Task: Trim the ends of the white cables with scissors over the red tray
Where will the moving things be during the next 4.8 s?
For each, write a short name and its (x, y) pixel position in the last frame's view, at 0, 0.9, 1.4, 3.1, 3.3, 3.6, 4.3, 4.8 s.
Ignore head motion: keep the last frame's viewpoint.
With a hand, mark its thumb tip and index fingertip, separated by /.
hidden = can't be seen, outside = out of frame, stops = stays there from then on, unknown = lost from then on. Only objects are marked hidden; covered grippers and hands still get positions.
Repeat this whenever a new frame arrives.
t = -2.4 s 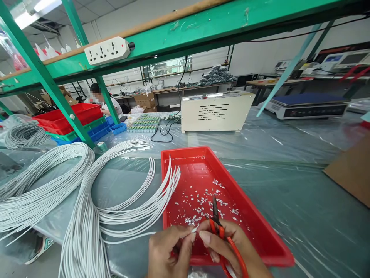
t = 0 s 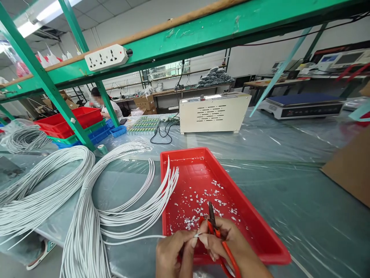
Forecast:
red-handled scissors: (216, 232) (218, 247) (218, 244) (224, 243) (223, 244) (222, 243) (219, 240) (219, 240)
single white cable: (147, 237) (147, 237) (146, 239) hidden hidden hidden (156, 273) (156, 273)
bunch of white cables: (140, 225) (140, 225) (140, 225) (140, 225) (140, 225) (140, 225) (131, 232) (132, 234)
right hand: (194, 238)/(203, 242) (200, 239)/(204, 247) (202, 233)/(202, 240) (204, 226)/(219, 245) (204, 228)/(221, 248) (204, 230)/(220, 248) (204, 228)/(212, 240) (202, 224)/(212, 239)

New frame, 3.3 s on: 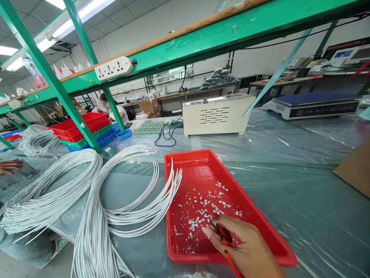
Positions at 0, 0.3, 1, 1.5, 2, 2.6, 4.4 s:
red-handled scissors: (225, 242) (224, 242) (221, 239) (221, 239) (220, 224) (218, 221) (217, 228)
bunch of white cables: (143, 226) (143, 226) (137, 229) (138, 229) (144, 237) (146, 236) (138, 241)
right hand: (206, 227)/(223, 246) (207, 229)/(222, 247) (206, 227)/(215, 239) (205, 224)/(215, 238) (199, 219)/(200, 218) (198, 220)/(204, 224) (201, 223)/(218, 235)

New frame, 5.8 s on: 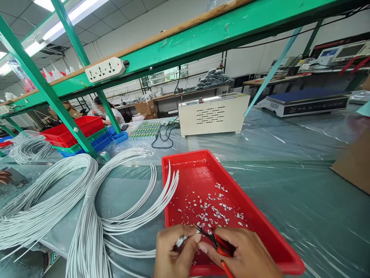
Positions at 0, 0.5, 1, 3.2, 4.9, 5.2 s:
red-handled scissors: (219, 246) (220, 248) (218, 249) hidden hidden (209, 260)
bunch of white cables: (141, 253) (141, 253) (140, 259) (129, 262) (131, 266) (134, 270)
left hand: (199, 235)/(199, 240) (194, 240)/(202, 242) (198, 236)/(198, 242) (178, 220)/(178, 234) (182, 231)/(183, 242) (188, 235)/(190, 248)

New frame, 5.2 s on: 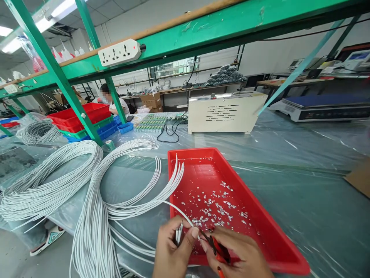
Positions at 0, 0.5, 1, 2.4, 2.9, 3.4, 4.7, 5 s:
red-handled scissors: (216, 250) (218, 248) (220, 240) hidden hidden (220, 244) (230, 225) (221, 225)
bunch of white cables: (143, 252) (143, 252) (139, 250) (137, 246) (137, 248) (140, 248) (147, 258) (139, 255)
left hand: (197, 226)/(198, 237) (198, 226)/(204, 238) (195, 223)/(195, 236) (188, 216)/(181, 226) (186, 213)/(180, 227) (190, 215)/(188, 226) (213, 237)/(221, 236) (192, 222)/(198, 222)
right hand: (207, 241)/(209, 257) (210, 247)/(215, 257) (211, 229)/(210, 234) unknown

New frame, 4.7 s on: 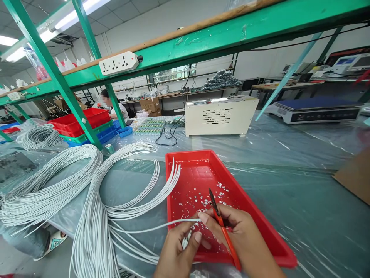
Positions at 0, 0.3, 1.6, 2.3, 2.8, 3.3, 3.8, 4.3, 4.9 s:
red-handled scissors: (220, 221) (213, 222) hidden hidden (211, 247) (211, 247) (206, 247) (214, 232) (222, 217)
bunch of white cables: (145, 254) (137, 251) (132, 247) (130, 249) (134, 250) (136, 252) stops
left hand: (206, 233)/(214, 233) (187, 219)/(193, 220) (176, 211)/(185, 221) (175, 210)/(185, 221) (179, 222)/(186, 228) (181, 227)/(188, 230) (184, 224)/(190, 235) (182, 215)/(188, 222) (183, 217)/(190, 212)

